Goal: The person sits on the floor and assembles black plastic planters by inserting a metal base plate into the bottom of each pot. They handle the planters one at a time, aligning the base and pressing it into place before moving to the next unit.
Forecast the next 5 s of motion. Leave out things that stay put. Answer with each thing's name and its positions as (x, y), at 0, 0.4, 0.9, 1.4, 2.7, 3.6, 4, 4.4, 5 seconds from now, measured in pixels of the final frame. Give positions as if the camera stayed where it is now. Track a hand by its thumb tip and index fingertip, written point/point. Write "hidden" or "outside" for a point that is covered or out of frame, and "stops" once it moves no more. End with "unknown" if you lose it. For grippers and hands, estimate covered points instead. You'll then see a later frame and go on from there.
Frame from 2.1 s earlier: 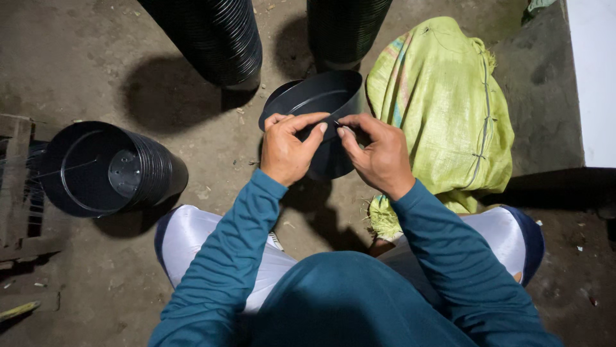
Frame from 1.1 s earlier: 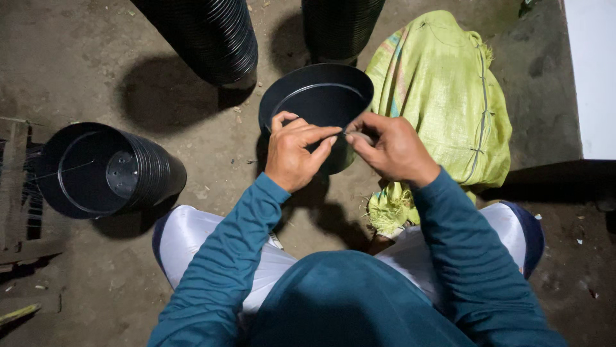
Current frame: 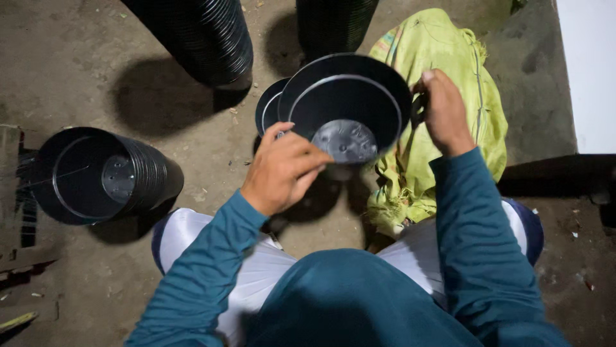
black plastic planter pot: (345, 111) (302, 119) (306, 117) (309, 118) (354, 135) (359, 152) (359, 155) (356, 156) (353, 157)
small pointed hand tool: (423, 89) (340, 139) (341, 138) (347, 142) (425, 96) (427, 92) (425, 92) (416, 94) (408, 92)
left hand: (317, 169)/(330, 160) (308, 134)/(309, 124) (317, 136)/(319, 127) (325, 143)/(327, 133) (355, 206)/(362, 191) (321, 222)/(335, 211) (325, 226)/(339, 216) stops
right hand: (422, 76)/(415, 87) (334, 140)/(336, 129) (334, 141)/(336, 131) (339, 147)/(343, 137) (400, 102)/(411, 110) (398, 104)/(418, 111) (396, 104)/(413, 110) (391, 104)/(398, 109) (393, 93)/(393, 105)

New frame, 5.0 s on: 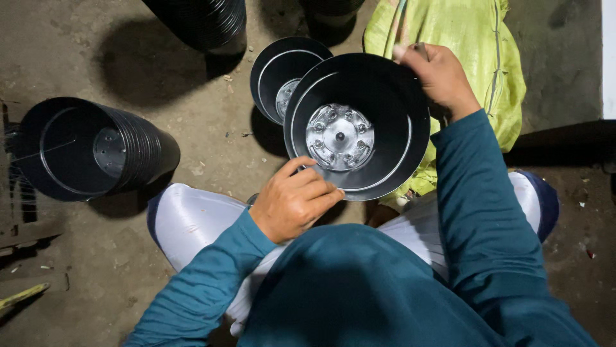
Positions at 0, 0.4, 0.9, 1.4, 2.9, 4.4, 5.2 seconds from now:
black plastic planter pot: (357, 126) (319, 90) (311, 95) (302, 87) (310, 56) hidden hidden
black plastic planter pot: (284, 79) hidden hidden hidden hidden (297, 79) (292, 83)
small pointed hand tool: (421, 50) (445, 34) (419, 56) (341, 123) (378, 117) (404, 74) (390, 87)
left hand: (331, 200)/(342, 191) (337, 166)/(342, 154) (335, 154)/(340, 143) (322, 117)/(321, 110) (325, 121)/(339, 101) (321, 122)/(320, 122) (323, 113)/(316, 117)
right hand: (403, 52)/(403, 67) (447, 25)/(431, 48) (416, 51)/(411, 53) (332, 122)/(335, 113) (372, 128)/(372, 124) (400, 80)/(403, 78) (384, 92)/(389, 86)

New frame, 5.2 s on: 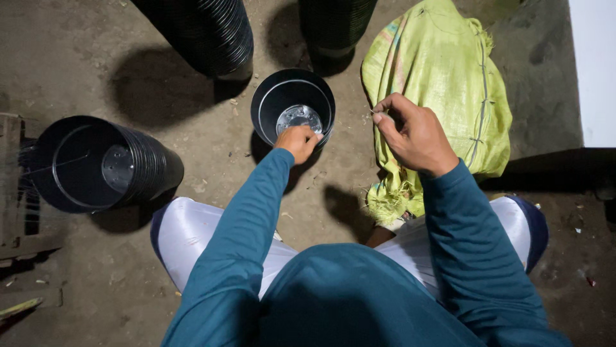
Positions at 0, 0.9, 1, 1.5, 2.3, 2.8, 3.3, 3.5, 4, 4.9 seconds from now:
black plastic planter pot: (293, 108) (316, 112) (313, 108) (319, 110) (306, 96) (328, 98) (325, 96) (294, 114) stops
small pointed hand tool: (382, 114) (338, 120) (337, 118) (343, 121) (365, 133) (414, 95) (420, 83) (352, 120) (327, 136) (341, 143)
left hand: (321, 136)/(315, 140) (308, 112)/(305, 102) (315, 117)/(312, 107) (324, 122)/(322, 111) (318, 131)/(320, 121) (338, 169)/(347, 160) (312, 158)/(317, 147) (305, 128)/(306, 118) (309, 134)/(308, 126) (327, 149)/(330, 136)
right hand: (376, 118)/(381, 113) (333, 125)/(337, 115) (332, 123)/(335, 113) (337, 124)/(339, 115) (364, 142)/(360, 137) (395, 106)/(400, 101) (419, 69)/(418, 87) (348, 124)/(348, 112) (322, 140)/(325, 130) (333, 148)/(341, 139)

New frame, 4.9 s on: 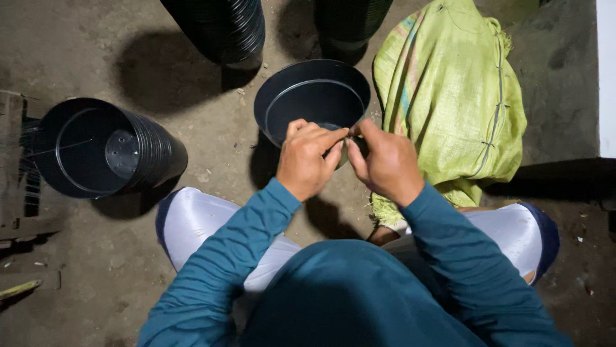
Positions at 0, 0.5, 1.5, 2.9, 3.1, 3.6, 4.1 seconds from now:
black plastic planter pot: (313, 110) (314, 99) (371, 138) (314, 109) (312, 109) hidden hidden
small pointed hand tool: (355, 140) (408, 121) (437, 78) (352, 142) (353, 139) (434, 116) (404, 111)
left hand: (341, 145)/(345, 132) (334, 144)/(340, 129) (334, 202)/(346, 192) (332, 149)/(338, 137) (335, 150)/(340, 134) outside unknown
right hand: (347, 144)/(356, 135) (404, 116)/(401, 121) (425, 77)/(423, 90) (340, 145)/(351, 138) (345, 145)/(354, 136) (429, 122)/(426, 116) (403, 116)/(402, 111)

